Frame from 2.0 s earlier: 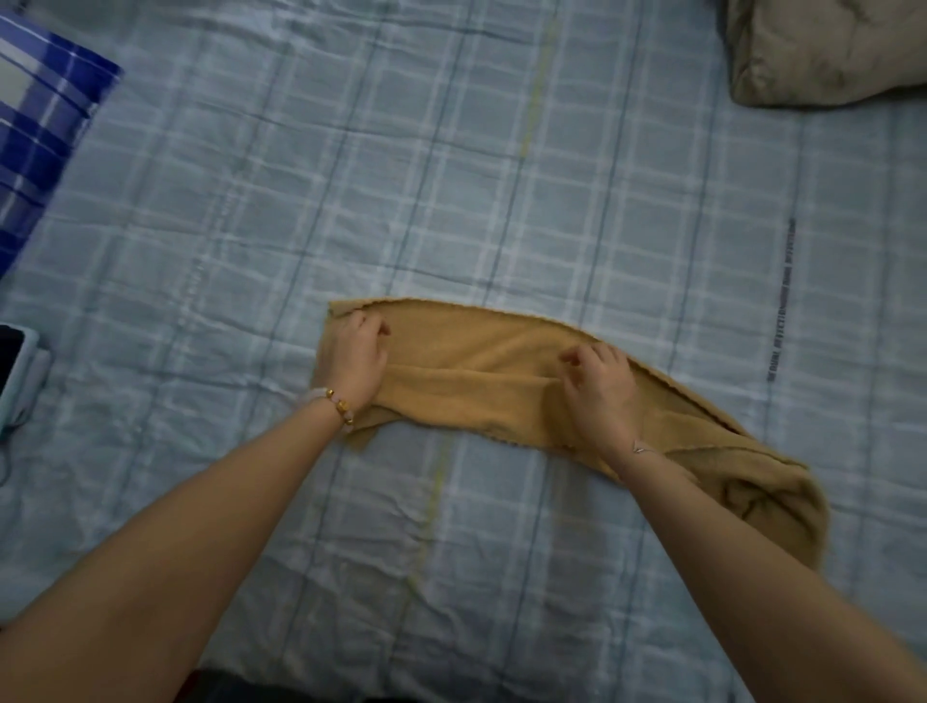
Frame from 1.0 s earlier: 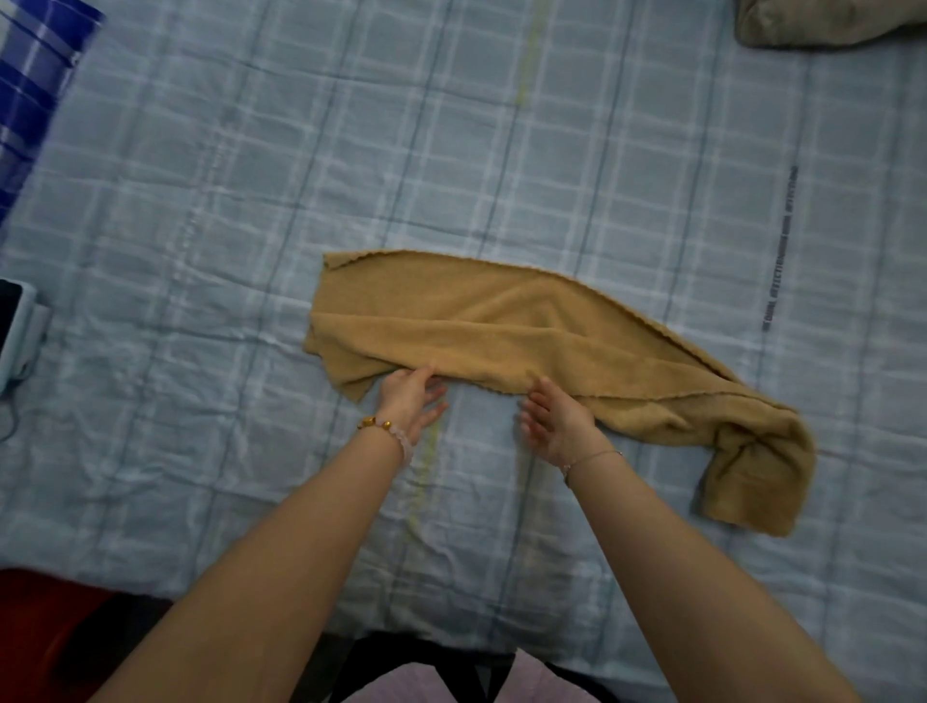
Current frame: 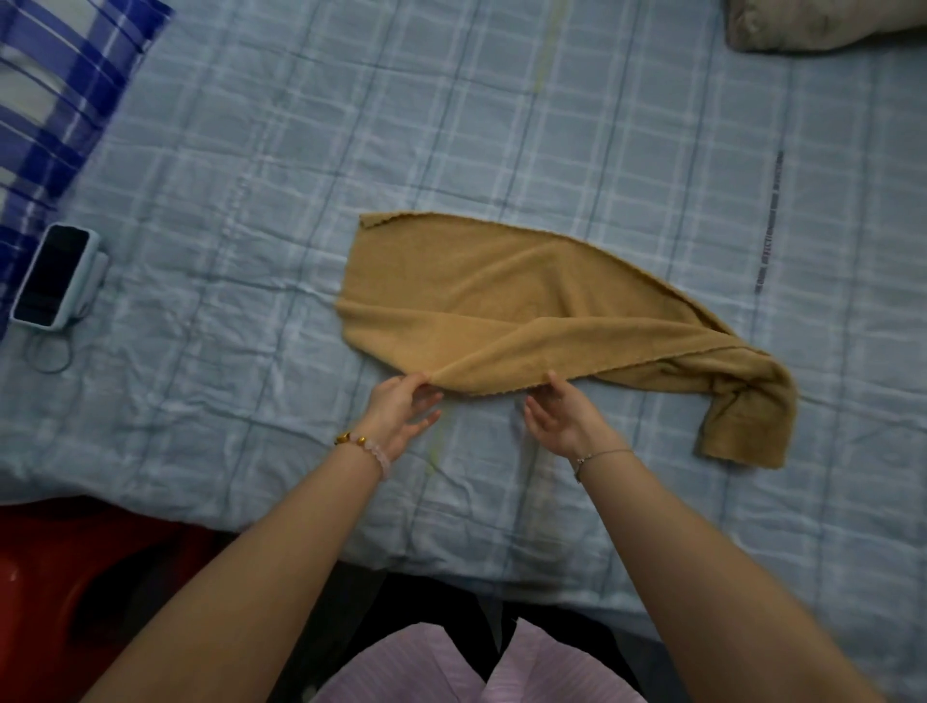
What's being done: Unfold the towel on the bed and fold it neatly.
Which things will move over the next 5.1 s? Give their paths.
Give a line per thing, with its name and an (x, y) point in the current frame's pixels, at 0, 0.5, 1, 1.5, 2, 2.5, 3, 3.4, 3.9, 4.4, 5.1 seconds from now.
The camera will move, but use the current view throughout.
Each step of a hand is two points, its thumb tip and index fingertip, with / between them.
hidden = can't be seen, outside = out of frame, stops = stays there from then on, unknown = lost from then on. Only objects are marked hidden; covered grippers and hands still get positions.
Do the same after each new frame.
mustard yellow towel: (550, 316) (534, 331) (536, 341) (539, 349) (541, 361) (536, 362) (535, 355) (544, 354) (556, 351) (557, 352) (532, 359)
left hand: (430, 376)/(429, 378) (420, 415)/(422, 419) (461, 440)/(485, 437) (463, 430)/(474, 420) (438, 441)/(436, 454) (413, 474)/(411, 469) (396, 426)/(389, 427) (428, 396)/(425, 388) (441, 377)/(438, 366) (443, 369)/(435, 375) (326, 467)/(319, 466)
right hand: (539, 371)/(528, 379) (539, 417)/(533, 417) (553, 448)/(546, 451) (556, 456)/(552, 459) (557, 472)/(554, 477) (550, 494)/(546, 502) (512, 455)/(507, 462) (506, 414)/(502, 418) (531, 397)/(526, 397) (531, 403)/(526, 403) (488, 444)/(484, 446)

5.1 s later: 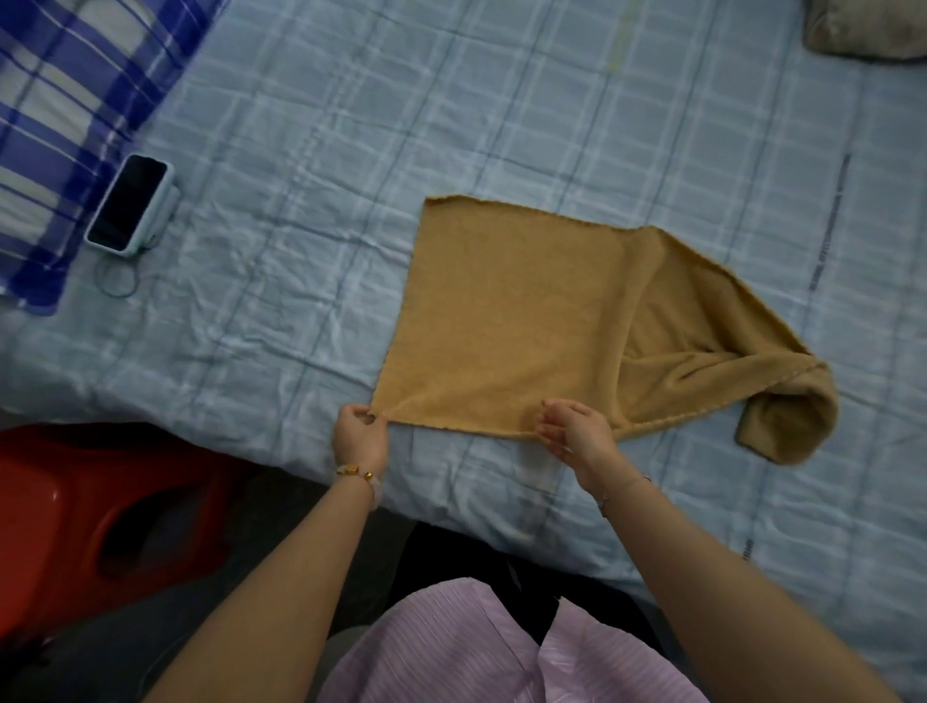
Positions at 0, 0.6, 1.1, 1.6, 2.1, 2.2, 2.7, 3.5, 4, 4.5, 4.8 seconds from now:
mustard yellow towel: (594, 326) (594, 337) (621, 342) (623, 335) (642, 341) (645, 344) (633, 373) (610, 374) (640, 369) (658, 345) (686, 307)
left hand: (381, 412)/(373, 411) (561, 398)/(561, 397) (704, 410)/(697, 400) (754, 400)/(740, 377) (744, 372)/(745, 370) (745, 385)/(746, 383) (708, 495)/(709, 492) (766, 452)/(770, 438) (799, 423)/(819, 397) (819, 353)/(802, 355) (860, 301)/(848, 311)
right hand: (545, 403)/(541, 404) (653, 422)/(646, 423) (834, 417)/(846, 420) (815, 398)/(810, 389) (875, 378)/(869, 374) (882, 385)/(875, 382) (841, 541)/(835, 537) (833, 525)/(821, 513) (825, 459)/(816, 454) (902, 416)/(893, 413) outside/(926, 371)

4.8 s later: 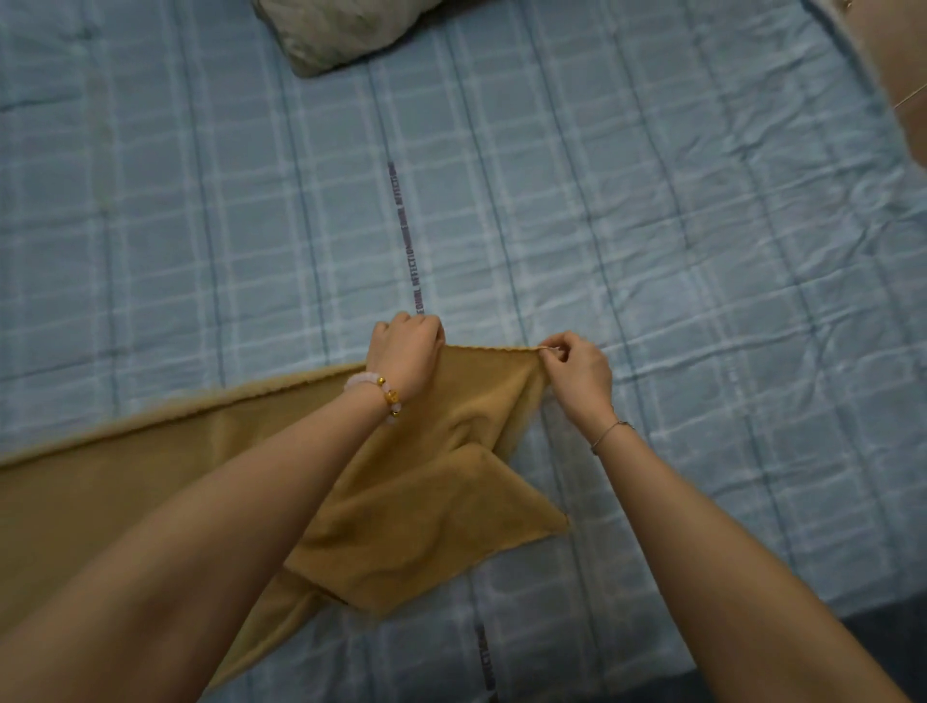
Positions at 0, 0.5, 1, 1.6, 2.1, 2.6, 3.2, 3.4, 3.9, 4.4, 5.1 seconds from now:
mustard yellow towel: (246, 457) (243, 436) (267, 509) (255, 513) (281, 515) (304, 496) (298, 508) (300, 500) (302, 512) (280, 533) (280, 528)
left hand: (432, 328)/(437, 337) (424, 309)/(428, 314) (433, 539)/(428, 529) (380, 503)/(375, 477) (343, 570)/(343, 557) (239, 687)/(232, 682) (307, 655)/(311, 632) (292, 658)/(301, 638) outside/(287, 691) (423, 613)/(422, 555) (453, 581)/(454, 527)
right hand: (545, 349)/(540, 349) (528, 321)/(531, 312) (529, 475)/(536, 476) (557, 533)/(562, 536) (613, 555)/(618, 556) (628, 528)/(634, 526) (529, 578)/(534, 558) (510, 576)/(507, 563) (514, 633)/(507, 621) (540, 432)/(540, 418) (524, 369)/(531, 363)

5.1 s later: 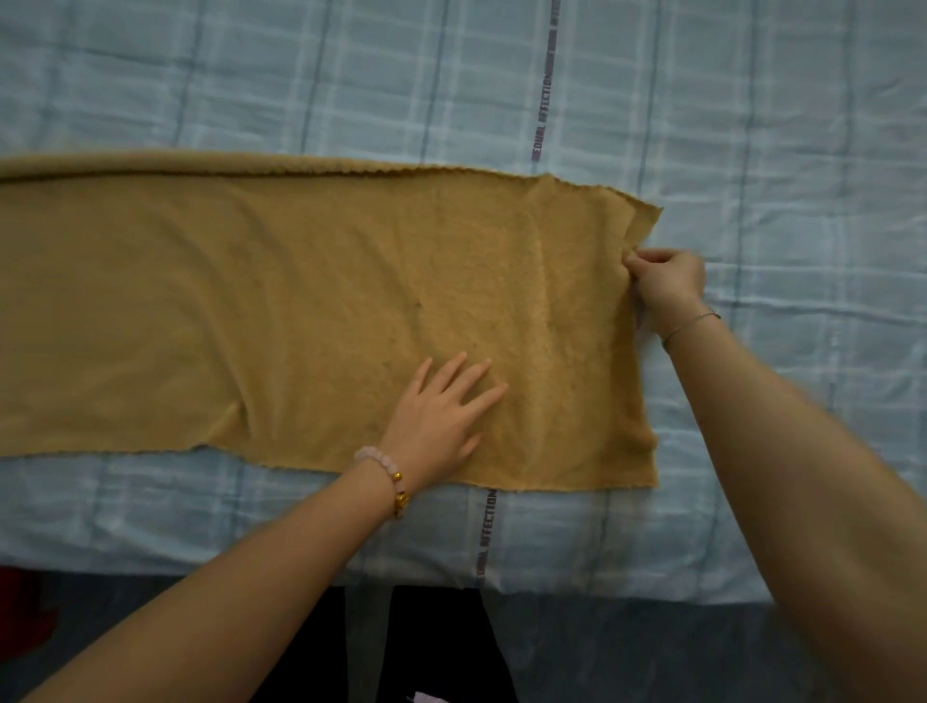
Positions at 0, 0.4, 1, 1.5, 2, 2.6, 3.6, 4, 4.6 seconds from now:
mustard yellow towel: (319, 319) (329, 322) (338, 321) (314, 316) (301, 316) (233, 315) (236, 302) (256, 298) (261, 294)
left hand: (479, 436)/(498, 384) (477, 449)/(497, 392) (495, 434)/(511, 379) (392, 390)/(413, 354) (75, 433)/(100, 391) outside outside/(4, 166) (17, 150)/(18, 127) (14, 81)/(23, 89)
right hand: (626, 253)/(631, 254) (667, 238)/(665, 232) (668, 191)/(666, 189) (501, 257)/(499, 240) (153, 445)/(157, 421) (97, 444)/(79, 448) (22, 437)/(13, 438) (33, 444)/(18, 438) outside

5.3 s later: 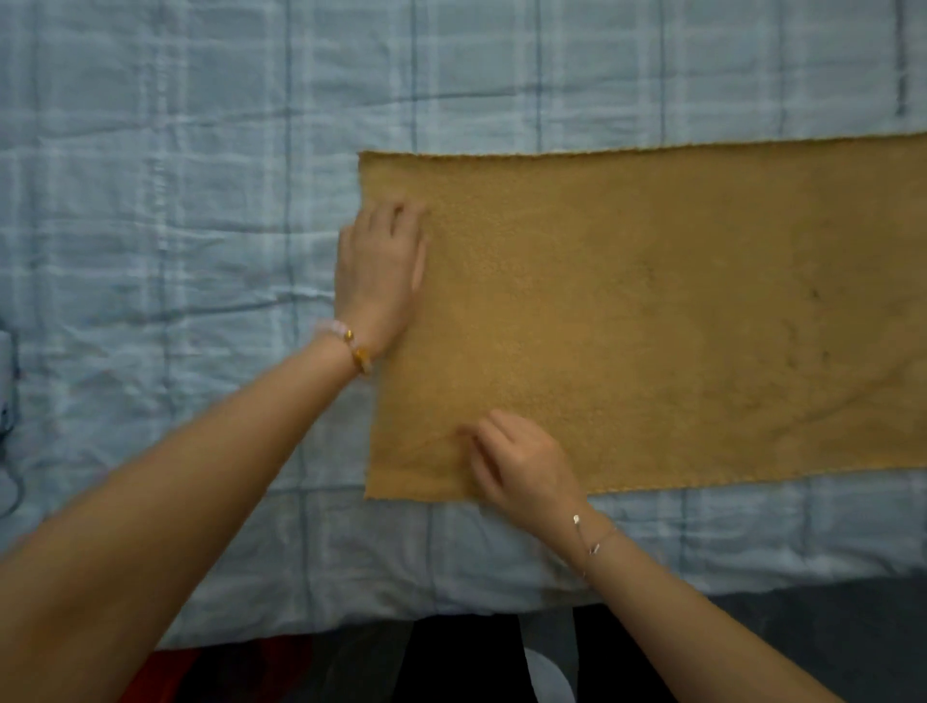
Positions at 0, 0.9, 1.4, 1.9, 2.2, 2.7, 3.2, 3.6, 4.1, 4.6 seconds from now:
mustard yellow towel: (688, 316) (688, 316) (704, 325) (705, 322) (697, 320) (702, 321) (695, 320) (663, 313) (585, 327) (541, 330)
left hand: (419, 240)/(417, 215) (788, 423)/(745, 397) (889, 451)/(864, 414) outside outside outside outside (917, 430)/outside (596, 440)/(603, 441) (423, 482)/(433, 492)
right hand: (473, 443)/(465, 436) outside outside outside outside outside outside outside (693, 88)/(689, 105) (449, 120)/(445, 140)

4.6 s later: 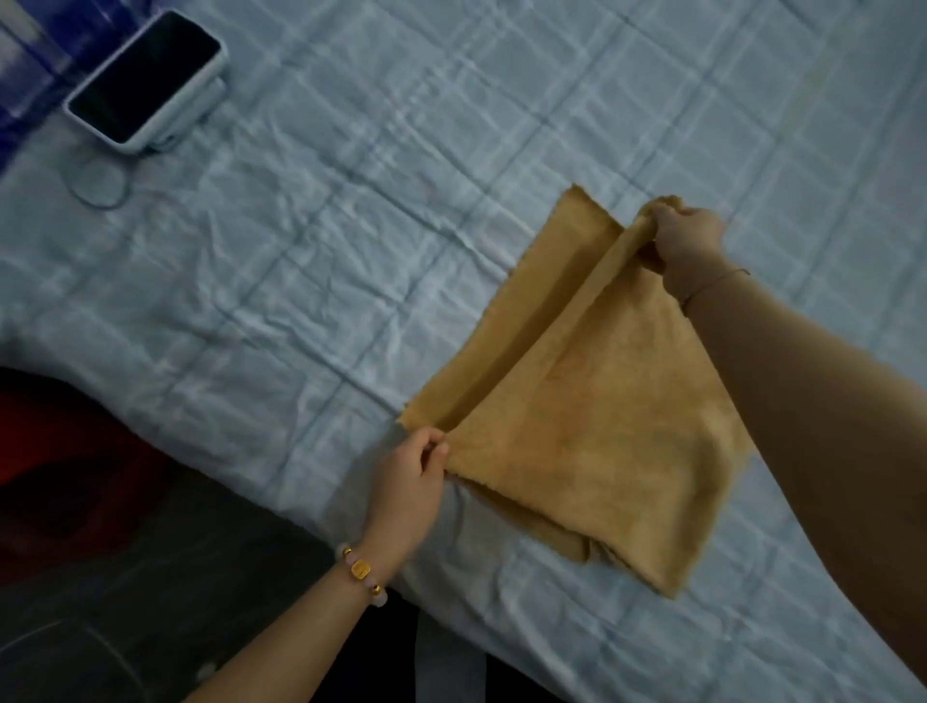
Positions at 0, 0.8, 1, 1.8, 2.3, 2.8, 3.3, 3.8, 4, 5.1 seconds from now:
mustard yellow towel: (594, 399) (561, 385) (587, 376) (596, 366) (605, 385) (603, 387) (616, 404) (601, 405) stops
left hand: (446, 440)/(458, 451) (405, 404)/(397, 411) (412, 405)/(401, 390) (425, 404)/(414, 407) (428, 402)/(427, 410) (435, 409)/(432, 407) (434, 428)/(432, 438) (402, 443)/(399, 436) (406, 444)/(399, 440) (608, 486)/(619, 438)
right hand: (657, 209)/(645, 219) (572, 181)/(561, 176) (594, 248)/(591, 227) (602, 541)/(654, 486) (688, 574)/(695, 545) (689, 556)/(694, 550) (710, 632)/(734, 605) (670, 648)/(684, 612) (673, 648)/(680, 612) (805, 431)/(808, 406)

